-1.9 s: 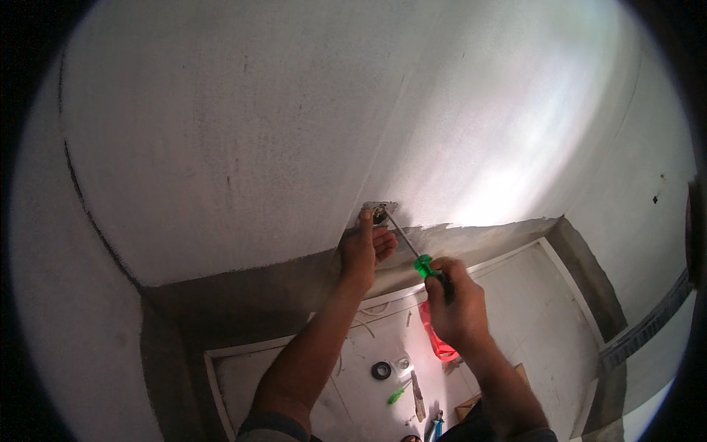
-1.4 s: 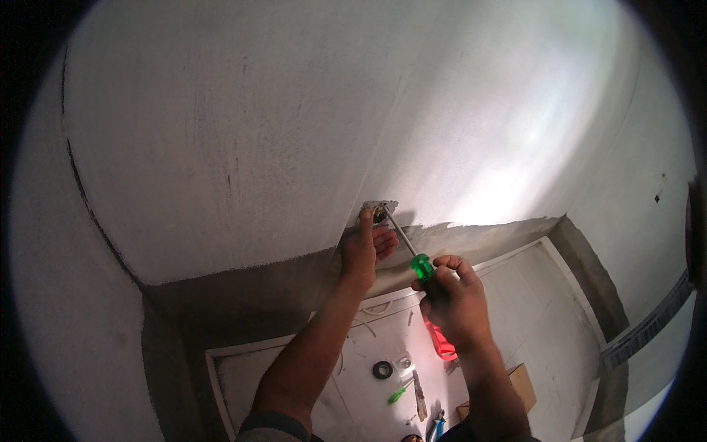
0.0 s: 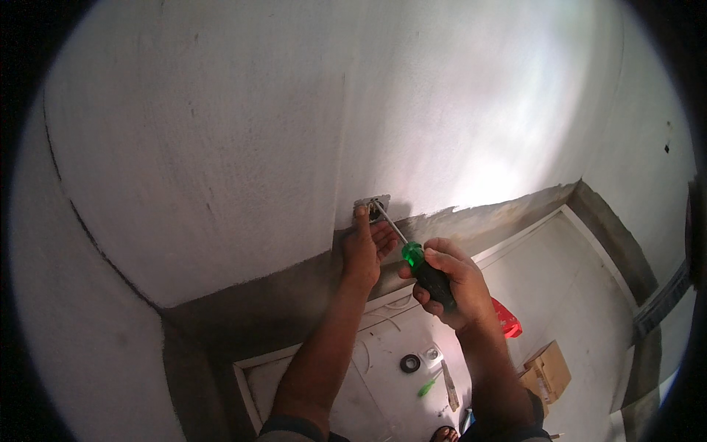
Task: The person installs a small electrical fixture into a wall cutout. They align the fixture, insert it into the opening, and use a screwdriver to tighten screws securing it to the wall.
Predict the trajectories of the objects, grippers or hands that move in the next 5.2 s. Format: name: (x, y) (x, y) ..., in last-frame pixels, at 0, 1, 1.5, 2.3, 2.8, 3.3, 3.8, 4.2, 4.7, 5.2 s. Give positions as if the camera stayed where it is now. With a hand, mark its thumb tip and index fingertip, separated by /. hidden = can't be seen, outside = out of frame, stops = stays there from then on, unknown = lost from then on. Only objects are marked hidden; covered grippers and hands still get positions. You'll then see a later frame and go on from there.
screwdriver with clear green and black handle: (414, 255) (418, 254) (516, 320) (498, 343) (498, 351) (514, 304) (486, 310) (442, 316) (422, 314) (425, 319)
small dark screw: hidden hidden hidden hidden (364, 336) (458, 269) (436, 267) (395, 263) (376, 260) (381, 265)
left hand: (356, 206)/(382, 221) (352, 208)/(380, 223) (391, 290)/(387, 301) (350, 329)/(348, 328) (356, 325)/(355, 327) (446, 273)/(449, 272) (439, 273)/(437, 271) (387, 262)/(394, 267) (370, 256)/(376, 261) (372, 258)/(379, 262)
right hand: (425, 255)/(424, 247) (429, 257)/(437, 240) (526, 327)/(529, 307) (509, 353)/(504, 337) (508, 354)/(501, 341) (520, 320)/(520, 307) (494, 325)/(495, 311) (453, 325)/(451, 316) (429, 334)/(433, 315) (435, 329)/(434, 316)

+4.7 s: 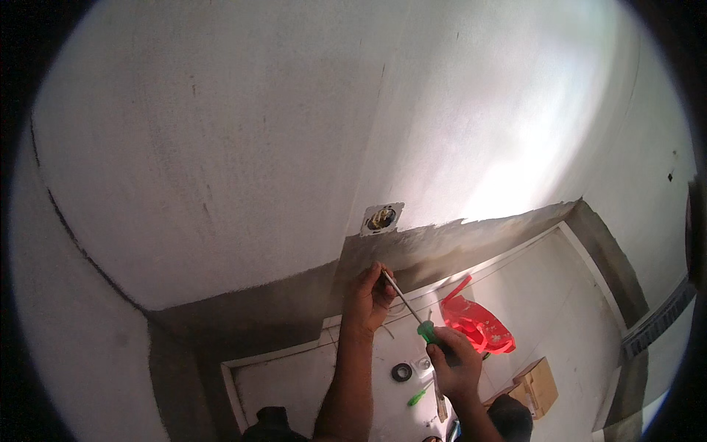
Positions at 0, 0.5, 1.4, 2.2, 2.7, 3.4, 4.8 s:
screwdriver with clear green and black handle: (426, 330) (428, 335) (423, 304) (420, 300) stops
small dark screw: (382, 270) (387, 275) (381, 236) stops
left hand: (375, 265)/(382, 271) (379, 267)/(385, 272) (377, 239)/(388, 238) (375, 237)/(386, 235) (376, 236)/(388, 235) (373, 236)/(385, 233) (376, 239)/(387, 238)
right hand: (431, 351)/(438, 332) (438, 346)/(438, 333) (425, 327)/(434, 304) (425, 323)/(432, 299) stops

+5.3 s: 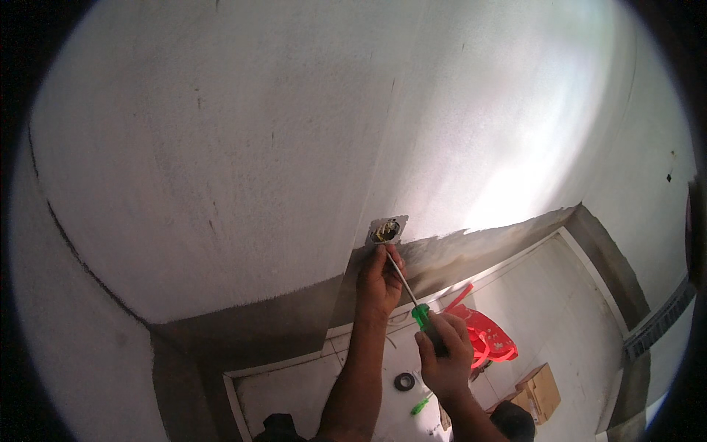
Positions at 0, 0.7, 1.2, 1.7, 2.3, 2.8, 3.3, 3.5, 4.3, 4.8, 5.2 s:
left hand: (376, 247)/(389, 247) (375, 248)/(386, 245) (373, 249)/(385, 246) (375, 248)/(384, 246) (385, 264)/(395, 263) (384, 262)/(389, 261) (384, 258)/(389, 259) (385, 260)/(395, 263) stops
right hand: (420, 337)/(431, 314) (423, 334)/(430, 309) (426, 330)/(433, 307) (424, 325)/(428, 315) (439, 309)/(427, 311) (426, 328)/(430, 307) (433, 325)/(439, 302) (428, 327)/(429, 311) (425, 326)/(420, 314) (433, 327)/(435, 305) (436, 326)/(430, 306)

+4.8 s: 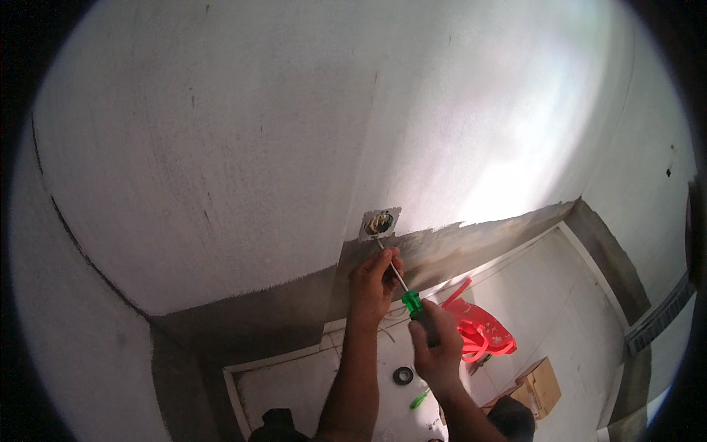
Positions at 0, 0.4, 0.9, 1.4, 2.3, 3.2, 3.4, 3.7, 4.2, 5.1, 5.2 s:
screwdriver with clear green and black handle: (412, 301) (411, 299) (410, 300) (409, 299) (416, 289) (421, 288) (419, 285) (421, 287) (430, 278) stops
left hand: (385, 254)/(394, 254) (386, 255)/(395, 255) (387, 249)/(395, 251) (385, 253)/(394, 251) (397, 231)/(396, 217) (397, 230)/(399, 221) (396, 231)/(398, 220) (397, 230)/(399, 218) (398, 231)/(409, 225) (400, 232)/(397, 214) (398, 232)/(397, 215)
right hand: (428, 319)/(430, 297) (431, 317)/(426, 298) (421, 314)/(422, 296) (420, 308)/(422, 289) (420, 305)/(428, 285) (424, 304)/(431, 284) (423, 303)/(430, 283) (424, 304)/(432, 283) (434, 290)/(436, 272) (435, 305)/(443, 280) (436, 306)/(444, 281)

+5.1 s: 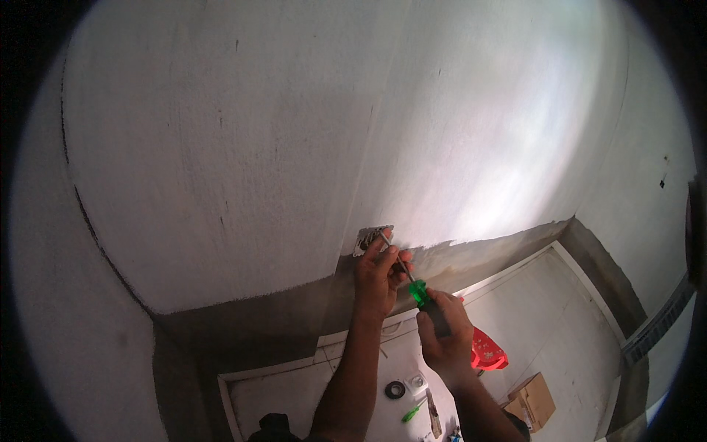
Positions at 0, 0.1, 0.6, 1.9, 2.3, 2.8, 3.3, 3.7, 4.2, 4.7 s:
screwdriver with clear green and black handle: (419, 292) (418, 292) (418, 291) (426, 283) (446, 288) (450, 395) (441, 402) stops
red fabric bag: (487, 350) (487, 350) (487, 350) (487, 350) (487, 350) (487, 350) (487, 350) (487, 350) (527, 332) (515, 340)
left hand: (392, 248)/(390, 232) (391, 248)/(390, 233) (388, 247)/(389, 233) (391, 240)/(400, 242) (404, 250)/(417, 250) (394, 370)/(390, 380) (387, 424)/(380, 424) (393, 431)/(386, 423) stops
right hand: (425, 315)/(432, 291) (425, 316)/(432, 292) (424, 314)/(429, 290) (434, 289)/(431, 284) (445, 305)/(449, 282) (440, 405)/(447, 401) (438, 407)/(442, 402) (471, 401)/(474, 395) (470, 355)/(479, 340) (471, 374)/(474, 370)

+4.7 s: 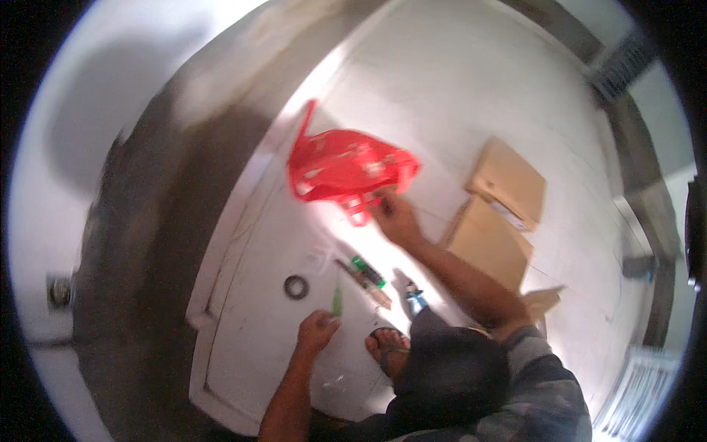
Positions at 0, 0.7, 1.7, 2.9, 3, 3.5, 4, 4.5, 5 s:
red fabric bag: (350, 168) (357, 171) (339, 166) (290, 167) (275, 175) stops
flat screwdriver with teal and black handle: hidden hidden hidden (351, 167) (351, 166) (354, 160) (285, 273) (196, 318) (108, 326)
pliers with green and black handles: (381, 203) (381, 203) (381, 203) (381, 203) (381, 203) (381, 203) (381, 203) (385, 191) (393, 221)
left hand: (339, 323)/(331, 315) (321, 325)/(320, 318) (315, 305)/(316, 305) (311, 314)/(310, 314) (300, 306)/(299, 307) (288, 300)/(291, 299) (300, 268)/(287, 260) (215, 302)/(200, 289) (131, 293)/(121, 281)
right hand: (369, 208)/(371, 198) (418, 274)/(416, 257) (353, 187)/(353, 159) (320, 120)/(314, 122) (333, 135)/(329, 134) (354, 162)/(352, 163) (324, 285)/(324, 273) (392, 200)/(387, 199) (407, 226)/(397, 209)

